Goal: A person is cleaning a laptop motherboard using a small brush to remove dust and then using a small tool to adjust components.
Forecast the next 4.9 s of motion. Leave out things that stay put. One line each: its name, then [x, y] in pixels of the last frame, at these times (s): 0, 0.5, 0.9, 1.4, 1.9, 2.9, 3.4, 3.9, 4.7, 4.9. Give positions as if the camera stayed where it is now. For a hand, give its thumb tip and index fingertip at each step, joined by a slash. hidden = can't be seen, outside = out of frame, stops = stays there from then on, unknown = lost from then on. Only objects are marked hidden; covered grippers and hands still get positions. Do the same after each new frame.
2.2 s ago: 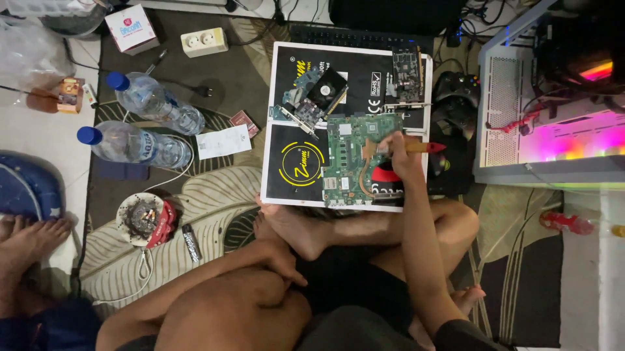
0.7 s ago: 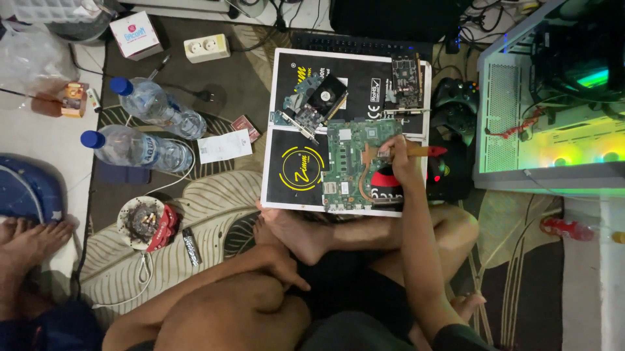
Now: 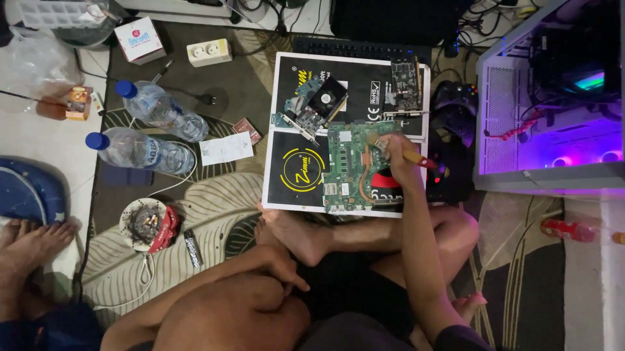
wooden paintbrush with red tip: [410, 155] [410, 154] [409, 155] [404, 151] [397, 151] [349, 159] [358, 152] [364, 164] [351, 185] [351, 185]
left hand: [273, 286]/[252, 247] [307, 271]/[282, 235] [312, 265]/[289, 244] [341, 216]/[350, 191] [333, 220]/[347, 180] [327, 215]/[346, 179] [326, 215]/[347, 177] [327, 216]/[348, 177] [336, 226]/[344, 172] [341, 249]/[354, 177]
right hand: [395, 136]/[382, 151] [394, 138]/[380, 152] [397, 136]/[383, 150] [392, 136]/[382, 149] [389, 137]/[376, 149] [345, 150]/[345, 146] [349, 138]/[349, 138] [362, 156]/[372, 140] [363, 188]/[370, 159] [351, 253]/[362, 175]

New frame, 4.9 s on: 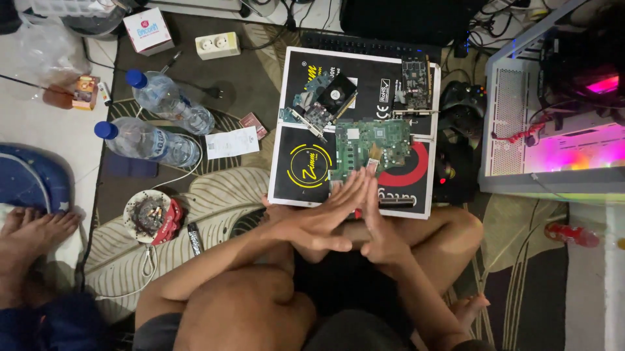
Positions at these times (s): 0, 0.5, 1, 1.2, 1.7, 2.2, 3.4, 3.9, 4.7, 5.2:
wooden paintbrush with red tip: [370, 174] [370, 174] [370, 174] [370, 174] [370, 174] [370, 174] [419, 170] [410, 166] [393, 187] [397, 194]
left hand: [354, 247]/[368, 175] [352, 262]/[368, 184] [354, 316]/[386, 223] [359, 315]/[386, 226] [349, 217]/[367, 173] [324, 185]/[328, 189] [353, 200]/[354, 169] [360, 221]/[353, 167] stops
right hand: [363, 251]/[375, 174] [371, 267]/[370, 182] [396, 316]/[371, 213] [399, 322]/[363, 227] [398, 195]/[386, 168] [395, 199]/[387, 208] [400, 178]/[393, 178] [388, 179]/[380, 192] [366, 205]/[362, 210] [369, 209]/[365, 207]

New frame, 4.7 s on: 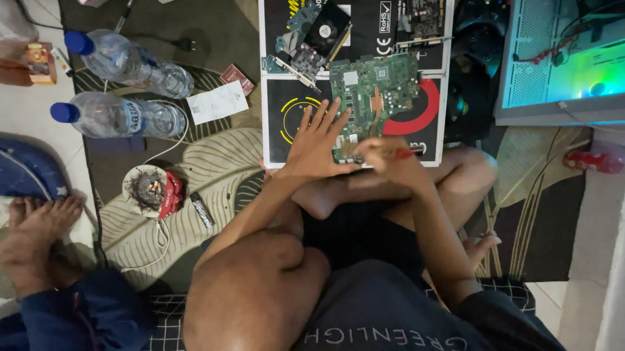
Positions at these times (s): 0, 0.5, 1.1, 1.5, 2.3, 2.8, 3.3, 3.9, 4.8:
wooden paintbrush with red tip: [376, 151] [381, 162] [382, 186] [368, 199] [362, 199] [370, 195] [357, 199] [369, 194] [406, 187]
left hand: [358, 169]/[350, 110] [359, 168]/[349, 108] [341, 170]/[349, 109] stops
right hand: [364, 153]/[361, 159] [368, 158]/[363, 156] [366, 182]/[360, 183] [363, 190]/[358, 192] [354, 194]/[348, 196] [364, 189]/[357, 194] [352, 191]/[347, 190] [361, 187]/[356, 183] [405, 180]/[402, 172]

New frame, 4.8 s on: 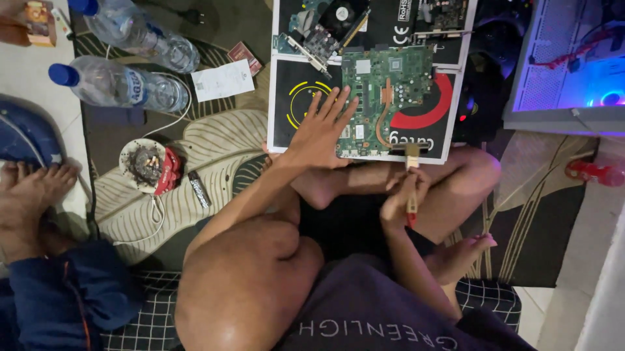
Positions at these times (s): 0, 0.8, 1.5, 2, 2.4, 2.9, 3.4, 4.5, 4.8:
wooden paintbrush with red tip: [412, 182] [405, 184] [402, 179] [405, 183] [399, 181] [394, 181] [406, 171] [407, 186] [423, 186]
right hand: [409, 176]/[407, 168] [405, 178]/[404, 171] [400, 171]/[393, 166] [405, 175]/[396, 170] [401, 170]/[389, 168] [397, 170]/[386, 166] [396, 160]/[390, 156] [415, 165]/[402, 172] [424, 171]/[426, 169]

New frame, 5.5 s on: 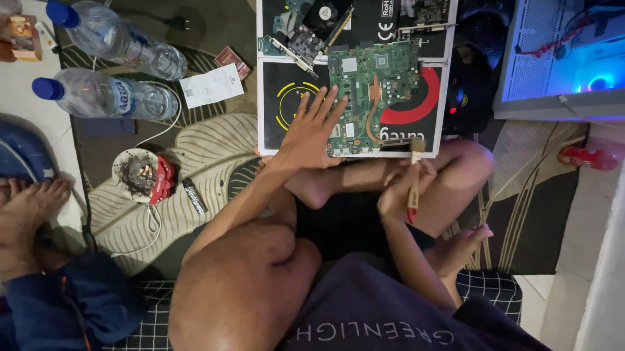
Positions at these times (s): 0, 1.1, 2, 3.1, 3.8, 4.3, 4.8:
wooden paintbrush with red tip: [415, 178] [383, 184] [410, 181] [428, 104] [440, 61] [402, 73] [392, 130]
right hand: [415, 167]/[420, 163] [377, 167]/[386, 166] [404, 167]/[408, 166] [399, 103]/[400, 97] [413, 52]/[410, 59] [391, 71]/[386, 61] [380, 124]/[378, 126]

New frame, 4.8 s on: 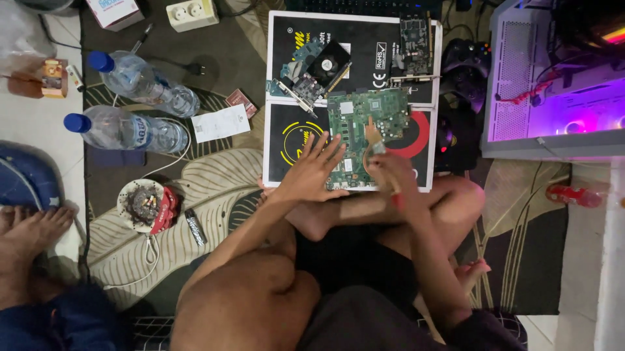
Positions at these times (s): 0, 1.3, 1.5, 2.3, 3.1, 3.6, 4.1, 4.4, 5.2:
wooden paintbrush with red tip: [385, 166] [377, 184] [378, 187] [379, 239] [376, 198] [407, 205] [406, 208] [408, 203] [435, 120]
green laptop motherboard: [363, 136] [367, 137] [368, 138] [370, 142] [367, 142] [395, 143] [402, 147] [401, 138] [408, 57]
small graphics card with black fan: [321, 74] [321, 74] [321, 74] [321, 74] [321, 74] [321, 74] [307, 79] [299, 92] [295, 132]
left hand: [349, 196]/[344, 146] [348, 191]/[348, 162] [349, 192]/[346, 163] [346, 194]/[347, 164] [349, 200]/[347, 169] [336, 153]/[334, 137] [309, 101]/[273, 79] [292, 104]/[271, 78] [286, 119]/[283, 96]
right hand: [374, 161]/[371, 162] [355, 191]/[363, 176] [362, 189]/[365, 179] [390, 244]/[376, 216] [378, 179]/[373, 181] [390, 187]/[402, 183] [402, 185]/[405, 181] [405, 177]/[411, 174] [429, 91]/[427, 96]

